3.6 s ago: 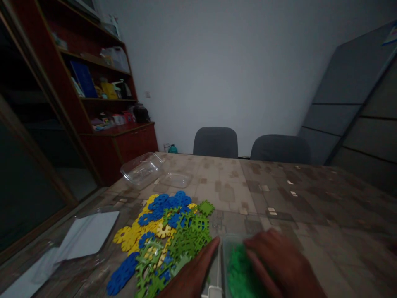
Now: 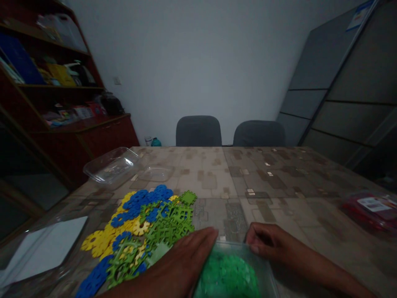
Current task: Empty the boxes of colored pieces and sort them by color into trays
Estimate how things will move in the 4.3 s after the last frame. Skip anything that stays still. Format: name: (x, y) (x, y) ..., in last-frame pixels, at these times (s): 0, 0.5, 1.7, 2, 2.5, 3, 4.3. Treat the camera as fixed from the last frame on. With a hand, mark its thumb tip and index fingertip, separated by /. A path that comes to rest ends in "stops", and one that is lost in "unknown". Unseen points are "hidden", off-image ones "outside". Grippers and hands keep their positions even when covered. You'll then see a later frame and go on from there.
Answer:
clear plastic box for green pieces: (233, 276) (223, 275) (221, 277) (227, 276) (225, 278) (236, 281) (229, 277)
clear plastic lid: (234, 270) (225, 270) (222, 270) (228, 268) (225, 273) (237, 276) (229, 270)
bunch of bright green gear pieces: (230, 277) (222, 278) (219, 279) (225, 276) (225, 281) (231, 282) (227, 280)
left hand: outside/(222, 236) outside/(206, 229) (205, 297)/(204, 237) outside/(207, 254) (202, 272)/(204, 261) (214, 292)/(213, 264) (214, 240)/(208, 262)
right hand: (249, 248)/(254, 253) (214, 242)/(217, 245) (209, 239)/(211, 242) (234, 243)/(230, 245) (236, 252)/(233, 253) (249, 263)/(254, 267) (241, 249)/(237, 248)

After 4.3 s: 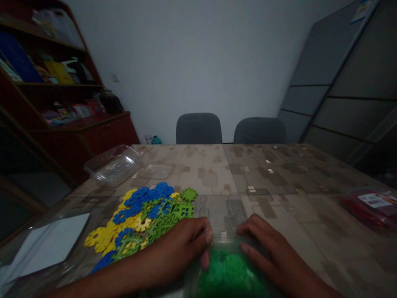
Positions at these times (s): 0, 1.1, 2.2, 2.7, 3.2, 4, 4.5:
clear plastic box for green pieces: (230, 272) (224, 244) (218, 244) (215, 256) (217, 258) (231, 248) (227, 253)
clear plastic lid: (230, 265) (227, 238) (220, 238) (218, 247) (221, 244) (237, 237) (230, 237)
bunch of bright green gear pieces: (228, 274) (217, 247) (217, 245) (214, 256) (215, 258) (230, 250) (226, 255)
left hand: (215, 235)/(209, 257) (201, 283)/(202, 205) outside/(211, 234) (194, 244)/(195, 208) (204, 218)/(206, 209) (218, 234)/(213, 190) outside/(217, 221)
right hand: (242, 244)/(238, 244) (220, 279)/(223, 255) (235, 237)/(232, 217) (241, 278)/(232, 224) (246, 234)/(235, 214) (251, 213)/(245, 215) (251, 218)/(251, 229)

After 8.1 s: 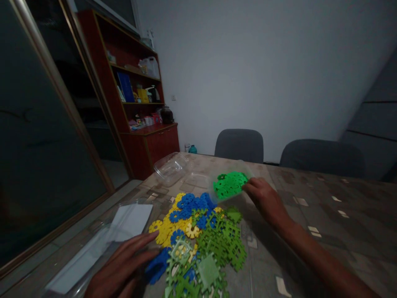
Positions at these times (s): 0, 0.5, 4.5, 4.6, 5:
clear plastic box for green pieces: (230, 187) (204, 197) (203, 176) stops
bunch of bright green gear pieces: (230, 185) (197, 218) (191, 253) stops
right hand: (246, 192)/(243, 195) (215, 209)/(222, 212) unknown

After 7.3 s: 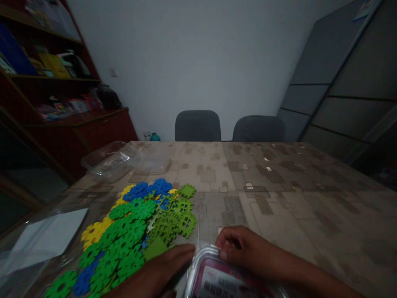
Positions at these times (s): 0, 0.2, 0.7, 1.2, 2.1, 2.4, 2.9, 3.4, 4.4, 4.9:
clear box of red pieces: (233, 281) (231, 281) (231, 282) (226, 279) (228, 276) (229, 277) (227, 282) (232, 280) (224, 281) (226, 283)
clear lid with printed label: (231, 280) (230, 280) (230, 280) (225, 276) (227, 273) (228, 275) (225, 280) (231, 278) (223, 279) (225, 281)
left hand: (191, 293)/(204, 261) (196, 274)/(193, 265) (203, 272)/(195, 257) (208, 254)/(196, 249) (200, 256)/(196, 248) (203, 265)/(195, 255) (193, 273)/(191, 255) (201, 266)/(195, 253) (194, 266)/(194, 252) (202, 271)/(193, 251)
right hand: (220, 259)/(221, 257) (217, 260)/(217, 256) (216, 261)/(219, 252) (220, 258)/(216, 249) (205, 251)/(206, 250) (205, 257)/(207, 253) (199, 257)/(203, 248) (218, 258)/(215, 250) (212, 267)/(212, 256) (208, 272)/(205, 254)

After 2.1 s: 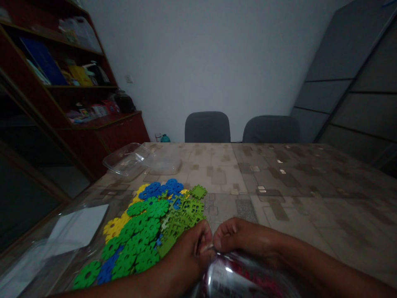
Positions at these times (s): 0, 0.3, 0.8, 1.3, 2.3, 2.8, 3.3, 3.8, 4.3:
clear box of red pieces: (243, 281) (244, 283) (241, 288) (247, 286) (238, 287) (240, 289) (240, 291) (238, 292) (231, 291)
clear lid with printed label: (242, 278) (242, 281) (240, 285) (245, 285) (237, 284) (239, 286) (240, 289) (243, 292) (244, 295)
left hand: (213, 258)/(209, 250) (217, 267)/(208, 257) (207, 275)/(204, 256) (214, 269)/(208, 255) (207, 268)/(207, 254) (215, 274)/(206, 253) (217, 259)/(212, 295) (221, 273)/(231, 286) (214, 269)/(220, 288)
right hand: (219, 253)/(219, 252) (219, 260)/(220, 256) (212, 259)/(216, 251) (231, 261)/(228, 254) (225, 271)/(225, 259) (221, 275)/(219, 257) (230, 277)/(224, 265) (237, 285)/(233, 270) (243, 284)/(250, 278)

